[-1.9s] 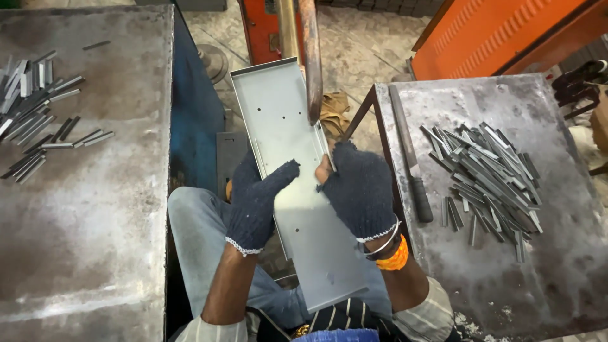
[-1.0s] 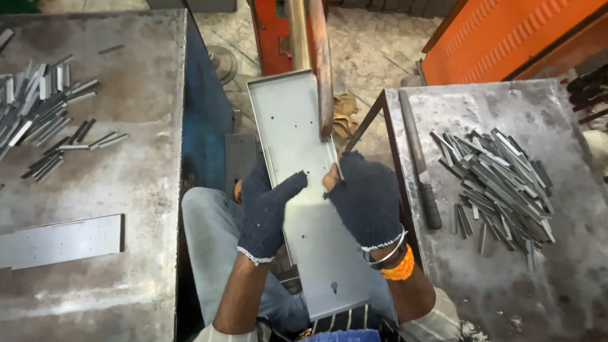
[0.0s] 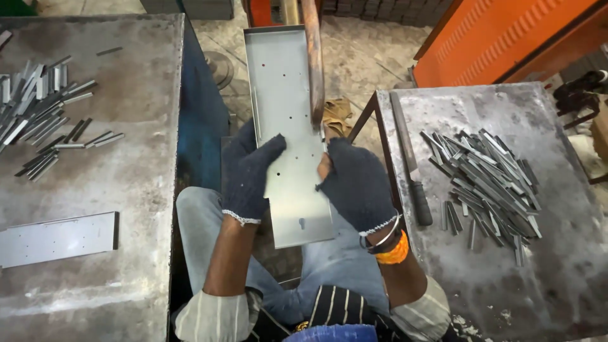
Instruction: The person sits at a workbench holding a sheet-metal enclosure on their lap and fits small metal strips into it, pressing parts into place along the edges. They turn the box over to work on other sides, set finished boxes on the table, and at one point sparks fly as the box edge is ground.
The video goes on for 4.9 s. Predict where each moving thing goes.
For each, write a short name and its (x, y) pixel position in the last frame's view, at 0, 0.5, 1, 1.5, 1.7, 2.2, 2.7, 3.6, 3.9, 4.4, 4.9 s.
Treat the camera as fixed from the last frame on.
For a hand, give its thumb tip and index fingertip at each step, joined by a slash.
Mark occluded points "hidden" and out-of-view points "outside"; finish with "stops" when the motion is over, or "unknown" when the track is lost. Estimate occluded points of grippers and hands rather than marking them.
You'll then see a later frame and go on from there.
grey sheet-metal tray panel: (289, 139) (296, 144) (298, 150) (298, 158) (269, 178) (258, 197) (219, 234) (217, 238) (155, 276) outside outside
small flat metal spacer: hidden hidden hidden hidden hidden (284, 194) (276, 199) (213, 282) (196, 268) (151, 326) (174, 307)
narrow metal strip: (323, 137) (325, 138) (327, 140) (322, 142) (290, 154) (270, 171) hidden hidden hidden hidden hidden
left hand: (281, 141)/(279, 116) (285, 147)/(285, 124) (287, 154)/(280, 127) (285, 166)/(281, 142) (255, 186)/(247, 163) (240, 196)/(240, 187) (196, 199)/(221, 201) (175, 226)/(195, 229) (110, 289)/(115, 277) outside (125, 262)/(88, 262)
right hand: (323, 160)/(330, 158) (323, 171)/(332, 168) (328, 176)/(336, 173) (329, 190)/(340, 187) (309, 210)/(318, 209) (274, 193)/(287, 191) (268, 211)/(269, 209) (222, 286)/(192, 272) (181, 291)/(203, 264) outside/(155, 318) (168, 321)/(176, 297)

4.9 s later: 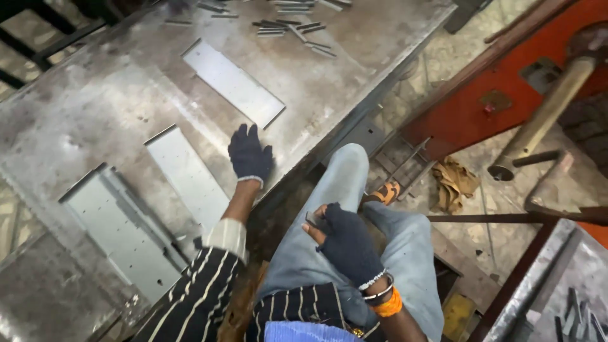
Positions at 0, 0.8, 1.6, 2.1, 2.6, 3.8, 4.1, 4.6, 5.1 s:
grey sheet-metal tray panel: (233, 83) (264, 119) (285, 144) (321, 159) (402, 221) (431, 268) (447, 271) (447, 271) (453, 273)
small flat metal spacer: (314, 222) (350, 219) (359, 220) (400, 213) (485, 249) hidden hidden (560, 328) (561, 335)
narrow metal strip: hidden hidden hidden hidden hidden outside (532, 311) (555, 317) (530, 300)
left hand: (270, 148)/(253, 126) (300, 146)/(285, 95) (315, 155)/(294, 127) (344, 144)/(345, 134) (451, 218)/(449, 205) (495, 291)/(495, 284) (509, 292)/(504, 287) (494, 288)/(494, 279) (493, 284)/(491, 278)
right hand: (304, 228)/(320, 217) (340, 222)/(353, 220) (348, 224)/(360, 221) (387, 214)/(399, 212) (482, 242)/(479, 250) outside (529, 324)/(537, 333) (554, 324)/(564, 322) (518, 316)/(533, 314)

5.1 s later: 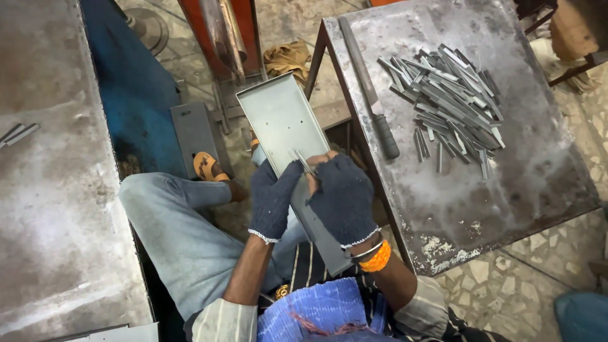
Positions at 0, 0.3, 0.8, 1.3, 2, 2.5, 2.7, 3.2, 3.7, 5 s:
grey sheet-metal tray panel: (299, 171) (302, 172) (302, 167) (301, 157) (227, 155) (227, 156) (230, 160) (219, 136) (205, 98) (214, 140)
small flat metal spacer: (330, 163) (333, 165) (338, 169) (342, 161) (265, 133) (261, 128) (263, 131) (266, 138) hidden hidden
narrow metal strip: (302, 160) (325, 151) (330, 147) (333, 133) (255, 115) (245, 108) (249, 113) (246, 101) hidden (245, 116)
left hand: (294, 167)/(296, 160) (296, 168)/(295, 157) (305, 172)/(297, 155) (305, 172)/(286, 133) (224, 150)/(213, 130) (218, 146)/(211, 120) (221, 150)/(214, 126) (213, 125)/(204, 104) (197, 115)/(178, 66) (205, 155)/(186, 108)
right hand: (310, 178)/(312, 166) (332, 163)/(345, 143) (335, 166)/(333, 130) (334, 159)/(333, 129) (253, 136)/(268, 132) (247, 133)/(261, 131) (250, 140)/(264, 134) (254, 137)/(262, 124) (251, 118)/(261, 113) (259, 150)/(268, 151)

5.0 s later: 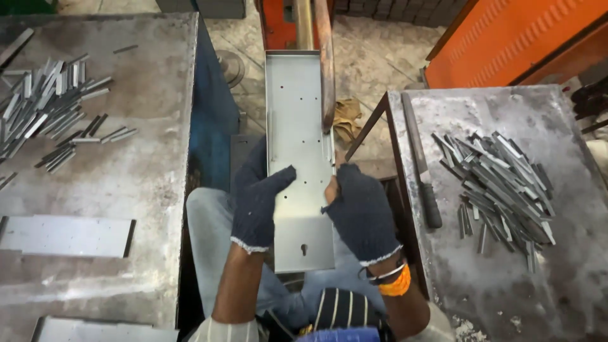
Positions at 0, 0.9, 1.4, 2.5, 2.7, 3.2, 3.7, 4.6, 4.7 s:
grey sheet-metal tray panel: (299, 161) (230, 219) (194, 244) (98, 302) outside outside outside outside outside
grey sheet-metal tray panel: (67, 237) (67, 237) (67, 237) (67, 237) (67, 237) (67, 237) (67, 237) (103, 224) (100, 226)
small flat metal spacer: hidden (296, 193) (292, 186) (205, 267) (198, 283) (194, 288) (186, 278) (225, 252) (227, 250)
narrow metal strip: (330, 147) (275, 164) hidden hidden hidden hidden hidden hidden hidden
left hand: (292, 172)/(283, 131) (246, 191)/(244, 180) (206, 185)/(231, 186) (132, 263)/(144, 256) (91, 323)/(94, 320) (95, 322)/outside (118, 314)/outside (150, 217)/(95, 199) (148, 223)/(93, 208)
right hand: (333, 177)/(340, 180) (274, 197)/(297, 189) (290, 195)/(291, 194) (195, 284)/(211, 267) (186, 304)/(205, 276) (182, 303)/(198, 290) (173, 294)/(185, 275) (211, 260)/(225, 253) (214, 258)/(227, 250)

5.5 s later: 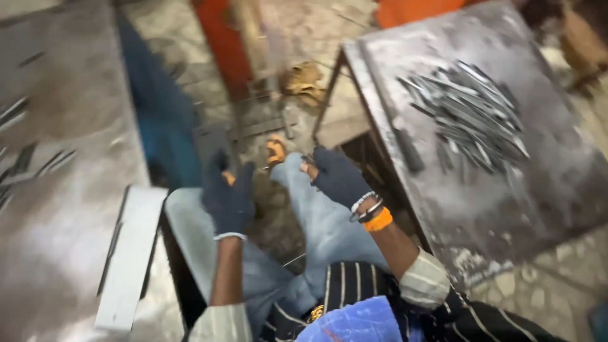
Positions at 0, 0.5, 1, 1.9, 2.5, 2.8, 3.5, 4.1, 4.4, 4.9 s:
grey sheet-metal tray panel: (131, 256) (131, 256) (131, 256) (131, 256) (131, 256) (131, 256) (131, 256) (121, 253) (132, 260) (95, 234)
small flat metal spacer: (310, 163) hidden hidden (438, 155) (449, 106) (370, 142) (258, 174) (193, 218) (194, 216) (198, 213)
narrow metal strip: hidden hidden (449, 165) (391, 160) (389, 165) (351, 163) (255, 173) (195, 212) (197, 211) (192, 214)
left hand: (250, 166)/(219, 153) (387, 162)/(371, 141) (395, 166)/(385, 149) (387, 156)/(392, 148) (388, 165)/(393, 155) (347, 161)/(350, 153) (260, 180)/(266, 171) (160, 232)/(106, 219) (167, 239)/(108, 235) (88, 228)/(73, 229)
right hand: (301, 167)/(317, 170) (434, 162)/(445, 160) (438, 164)/(445, 169) (425, 146)/(421, 149) (444, 104)/(448, 96) (379, 144)/(383, 138) (271, 182)/(271, 173) (196, 224)/(205, 213) (199, 222)/(206, 211) (200, 221)/(210, 210)

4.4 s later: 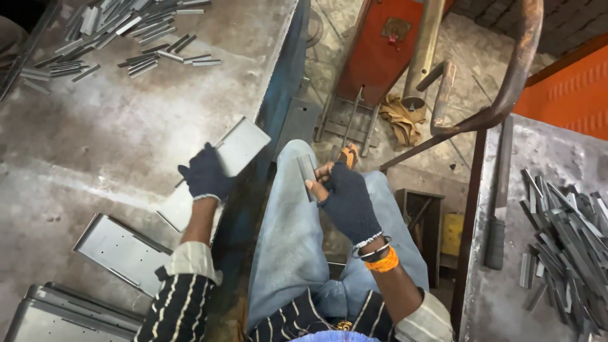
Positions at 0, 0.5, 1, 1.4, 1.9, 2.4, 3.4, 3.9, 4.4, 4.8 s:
grey sheet-metal tray panel: (213, 174) (225, 142) (338, 191) (372, 203) (388, 205) (438, 211) (504, 209) (512, 203) (503, 203) (526, 171)
small flat metal spacer: (307, 176) (318, 176) (341, 171) (388, 193) (394, 192) (431, 194) (478, 188) (481, 181) hidden hidden
narrow metal strip: (312, 173) (312, 175) (345, 169) (381, 173) (390, 170) (430, 171) (479, 163) (482, 159) (483, 154) (490, 145)
left hand: (243, 174)/(203, 141) (220, 131)/(202, 123) (320, 179)/(313, 160) (341, 189)/(332, 170) (347, 189)/(342, 172) (386, 215)/(376, 172) (433, 184)/(428, 158) (437, 179)/(436, 156) (440, 174)/(439, 151) (443, 163)/(442, 126)
right hand: (309, 183)/(317, 178) (317, 185)/(327, 180) (346, 186)/(354, 176) (381, 183)/(407, 161) (388, 187)/(397, 152) (421, 193)/(436, 159) (469, 182)/(480, 191) (467, 179)/(480, 182) (477, 173)/(486, 178) (479, 176)/(486, 182)

